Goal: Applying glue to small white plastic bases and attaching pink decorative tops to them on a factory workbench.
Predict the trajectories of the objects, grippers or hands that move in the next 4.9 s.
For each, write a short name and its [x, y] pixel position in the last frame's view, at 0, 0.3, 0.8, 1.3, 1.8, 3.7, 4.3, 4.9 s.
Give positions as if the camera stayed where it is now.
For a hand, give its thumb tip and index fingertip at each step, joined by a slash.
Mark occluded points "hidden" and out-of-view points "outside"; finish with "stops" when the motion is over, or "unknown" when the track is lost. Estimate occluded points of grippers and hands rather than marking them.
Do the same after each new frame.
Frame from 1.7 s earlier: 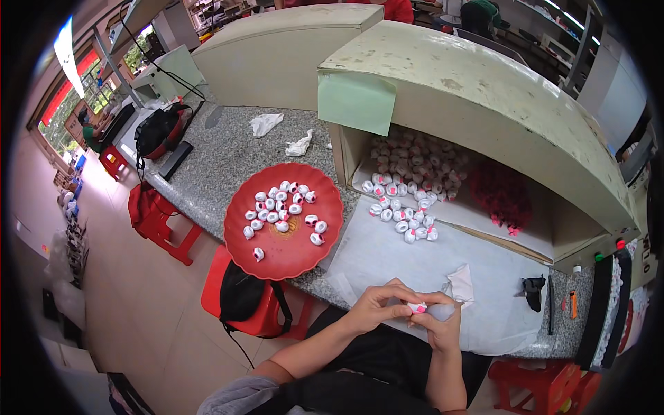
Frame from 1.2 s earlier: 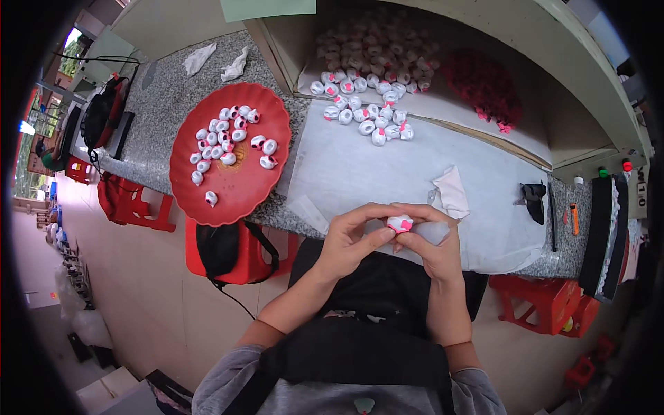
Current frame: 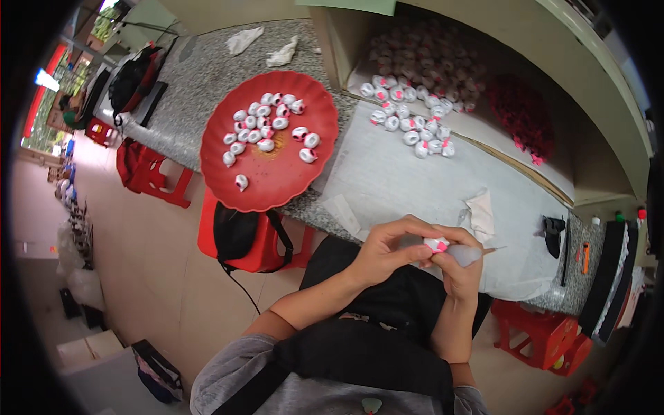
translucent glue bottle: [465, 254] [467, 255] [470, 242] [473, 234] [466, 229] [451, 239] [449, 240] [455, 253]
white plastic base with pink bow: [436, 245] [439, 245] [302, 166] [280, 137] stops
black waist bag: [236, 230] [236, 230] [236, 230] [241, 220] [201, 231] [231, 227] stops
left hand: [427, 251]/[436, 237] [427, 252]/[438, 238] [293, 188]/[277, 157] [233, 213]/[224, 213] [187, 231]/[186, 235] [210, 215]/[208, 214] [317, 245]/[318, 243] [415, 241]/[422, 237]
right hand: [433, 254]/[434, 226] [439, 257]/[440, 229] [452, 231]/[454, 226] [453, 222]/[458, 220] [446, 218]/[451, 217] [419, 234]/[427, 230] [415, 234]/[430, 233] [428, 241]/[446, 237]

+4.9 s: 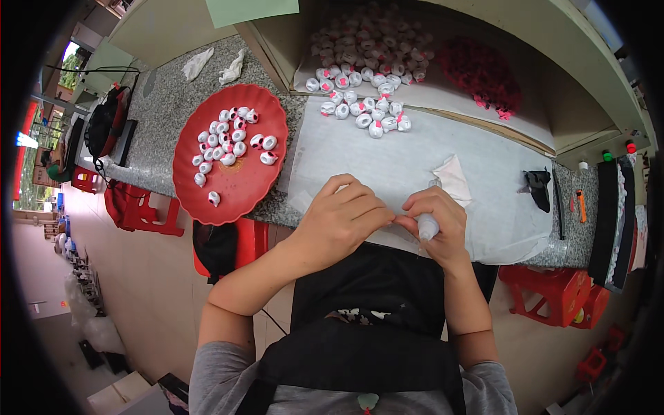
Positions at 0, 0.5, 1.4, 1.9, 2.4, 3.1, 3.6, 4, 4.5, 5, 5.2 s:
translucent glue bottle: [426, 226] [427, 219] [428, 218] [431, 221] [432, 226] [427, 236] [462, 214] [455, 205] [481, 210] [469, 235] [464, 243]
white plastic base with pink bow: [404, 123] [404, 123] [404, 123] [404, 123] [404, 123] [404, 123] [403, 115] [408, 122] [391, 182] [400, 195] [400, 198]
left hand: [381, 221]/[386, 216] [381, 225]/[387, 221] [387, 230]/[388, 227] [390, 227]/[391, 222] [383, 209]/[374, 204] [404, 229]/[400, 223] [412, 134]/[410, 120] [411, 137]/[415, 121] [396, 190]/[401, 168] [403, 212]/[399, 178] [405, 215]/[398, 182]
right hand: [396, 220]/[413, 212] [397, 224]/[414, 218] [397, 230]/[412, 222] [400, 226]/[416, 217] [395, 222]/[415, 215] [398, 227]/[415, 223] [456, 216]/[468, 196] [449, 211]/[450, 186] [473, 216]/[484, 196] [465, 250]/[490, 225] [451, 259]/[483, 235]

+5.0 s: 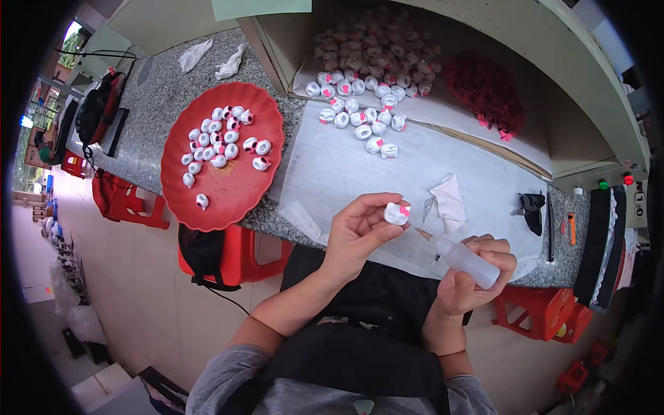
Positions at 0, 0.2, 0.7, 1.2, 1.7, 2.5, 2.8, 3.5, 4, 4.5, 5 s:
translucent glue bottle: [465, 261] [459, 269] [461, 272] [456, 274] [456, 274] [478, 229] [488, 131] [478, 111] [473, 194] [447, 225] [446, 228]
white plastic base with pink bow: [396, 214] [397, 217] [398, 217] [400, 220] [401, 224] [369, 194] [371, 194] [381, 198] [394, 199] [397, 208] [403, 216]
small pink decorative top: hidden hidden hidden hidden hidden hidden hidden hidden [436, 187] [406, 209] [402, 223]
left hand: [398, 231]/[396, 196] [399, 235]/[395, 200] [401, 236]/[396, 200] [401, 239]/[399, 202] [405, 242]/[404, 206] [374, 214]/[367, 179] [370, 213]/[362, 178] [380, 214]/[374, 180] [395, 218]/[394, 182] [398, 226]/[398, 190] [397, 226]/[403, 201]
right hand: [460, 277]/[485, 251] [445, 285]/[478, 261] [442, 289]/[478, 265] [433, 296]/[474, 268] [433, 299]/[474, 268] [464, 234]/[490, 222] [476, 135]/[481, 123] [468, 113]/[474, 108] [441, 198]/[443, 189] [415, 220]/[419, 215] [412, 228]/[417, 222]

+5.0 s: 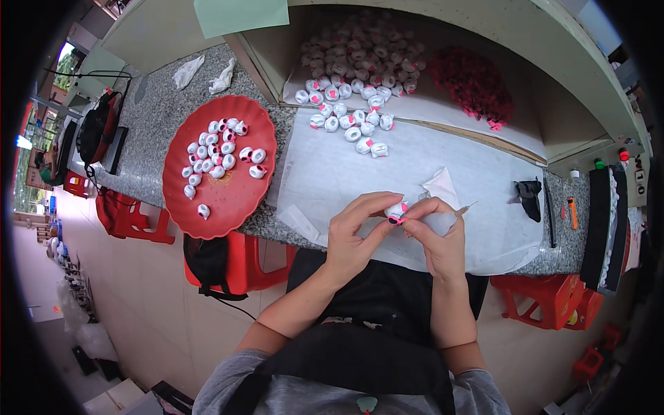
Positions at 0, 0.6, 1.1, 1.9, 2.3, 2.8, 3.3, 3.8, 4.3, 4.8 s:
translucent glue bottle: [440, 221] [427, 233] [432, 237] [434, 242] [436, 242] [434, 239] [435, 246] [441, 250] [444, 239] [437, 223]
white plastic base with pink bow: [395, 212] [395, 221] [399, 233] [399, 240] [402, 238] [399, 231] [402, 244] [409, 252] [413, 238] [412, 226]
small pink decorative top: [396, 220] [398, 227] [398, 239] [400, 246] [402, 244] [400, 236] [404, 250] [410, 258] [414, 245] [413, 233]
left hand: [392, 224]/[395, 198] [388, 230]/[393, 207] [392, 247]/[400, 224] [392, 253]/[397, 237] [395, 251]/[402, 231] [395, 244]/[401, 225] [395, 254]/[398, 238] [398, 265]/[408, 249] [403, 250]/[414, 229] [404, 242]/[413, 215]
right hand: [406, 223]/[410, 217] [395, 241]/[400, 205] [396, 247]/[401, 220] [397, 251]/[400, 227] [401, 250]/[403, 223] [402, 239]/[398, 215] [404, 251]/[400, 226] [409, 263]/[406, 236] [416, 248]/[410, 223] [418, 234]/[406, 208]

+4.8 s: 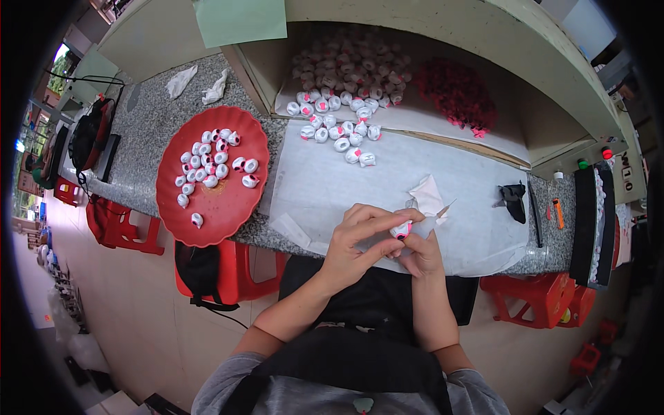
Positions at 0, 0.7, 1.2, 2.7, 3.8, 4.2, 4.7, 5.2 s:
translucent glue bottle: [425, 226] [423, 241] [431, 245] [472, 225] [446, 261] [448, 263] [445, 266] [441, 266]
white plastic base with pink bow: [402, 228] [395, 228] [402, 240] [223, 210] stops
white plastic base with pink bow: [366, 159] [366, 159] [366, 159] [388, 200] [384, 221] [383, 222] [386, 224] [387, 225]
small pink decorative top: [403, 236] [395, 235] [405, 246] [225, 214] stops
left hand: [394, 245]/[402, 219] [382, 230]/[393, 212] [396, 251]/[403, 233] [384, 209]/[388, 195] [386, 237]/[382, 205] [383, 237]/[381, 205] [386, 241]/[384, 209] [388, 243]/[391, 213]
right hand: [407, 237]/[396, 213] [389, 239]/[397, 214] [400, 248]/[412, 227] [468, 238]/[479, 218] [428, 278]/[459, 252] [430, 278]/[464, 255] [424, 284]/[458, 257] [420, 289]/[454, 256]

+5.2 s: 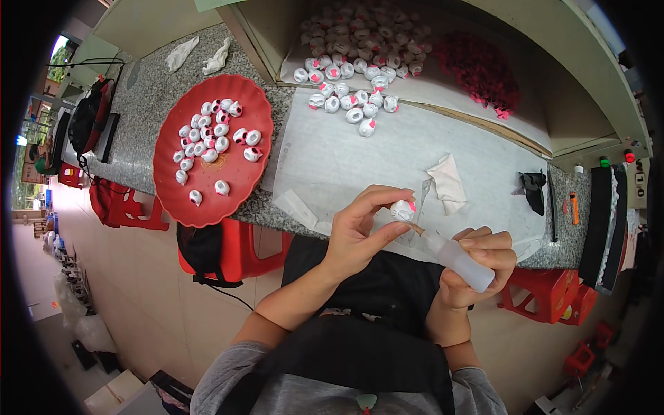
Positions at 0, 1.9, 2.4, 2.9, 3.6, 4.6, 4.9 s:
translucent glue bottle: [461, 262] [470, 209] [459, 223] [450, 225] [444, 236] stops
white plastic base with pink bow: [403, 210] [401, 200] [402, 206] [405, 209] [410, 230] stops
small pink decorative top: hidden [434, 192] [413, 219] [408, 215] [410, 236] stops
left hand: [402, 230]/[406, 196] [407, 218]/[409, 182] [397, 219]/[402, 193] [401, 225]/[407, 201] [400, 240]/[410, 217] stops
right hand: [436, 287]/[476, 251] [443, 200]/[450, 197] [422, 222]/[428, 214] [414, 220]/[423, 211] [405, 243]/[410, 215] [411, 233]/[412, 207] [412, 236]/[413, 209]

